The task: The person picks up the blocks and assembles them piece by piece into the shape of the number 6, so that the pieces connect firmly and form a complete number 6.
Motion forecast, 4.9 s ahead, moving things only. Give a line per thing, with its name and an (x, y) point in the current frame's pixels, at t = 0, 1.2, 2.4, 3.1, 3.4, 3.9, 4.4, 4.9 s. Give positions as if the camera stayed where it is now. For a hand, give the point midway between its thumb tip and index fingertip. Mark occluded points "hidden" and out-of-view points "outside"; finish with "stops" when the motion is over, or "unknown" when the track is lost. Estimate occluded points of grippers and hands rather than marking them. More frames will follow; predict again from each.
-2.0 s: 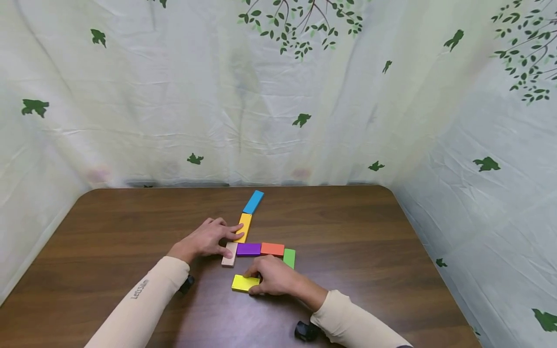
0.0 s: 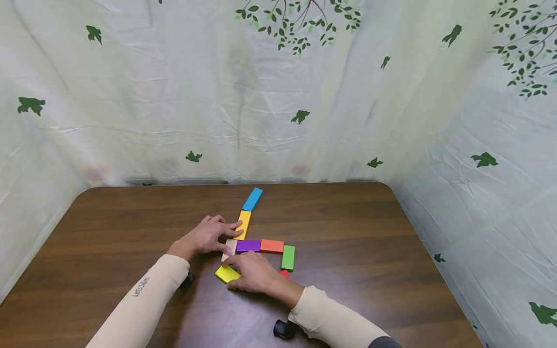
red block: (284, 275) (284, 275) (284, 275) (275, 279) (275, 279) (266, 283) (256, 287) (249, 290)
right hand: (217, 276) (213, 277) (244, 275) (263, 282) (265, 281) (256, 285) (246, 288) (240, 291)

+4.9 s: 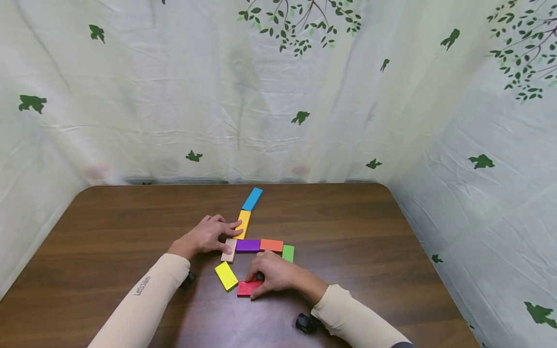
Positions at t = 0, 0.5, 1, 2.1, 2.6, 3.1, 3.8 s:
right hand: (240, 291) (240, 292) (240, 293) (240, 289) (240, 288) (254, 271) (277, 257)

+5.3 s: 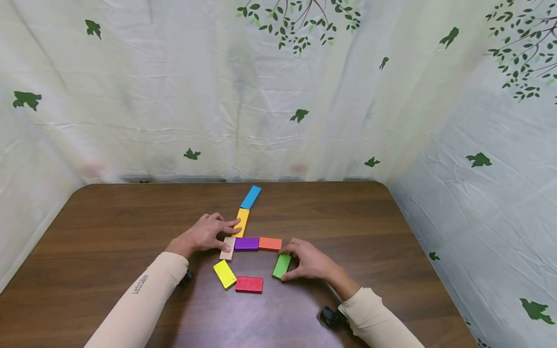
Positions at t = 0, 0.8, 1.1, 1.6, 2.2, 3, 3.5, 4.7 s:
green block: (281, 266) (274, 270) stops
right hand: (271, 266) (265, 270) (264, 271) (262, 272) (264, 251) (262, 244) stops

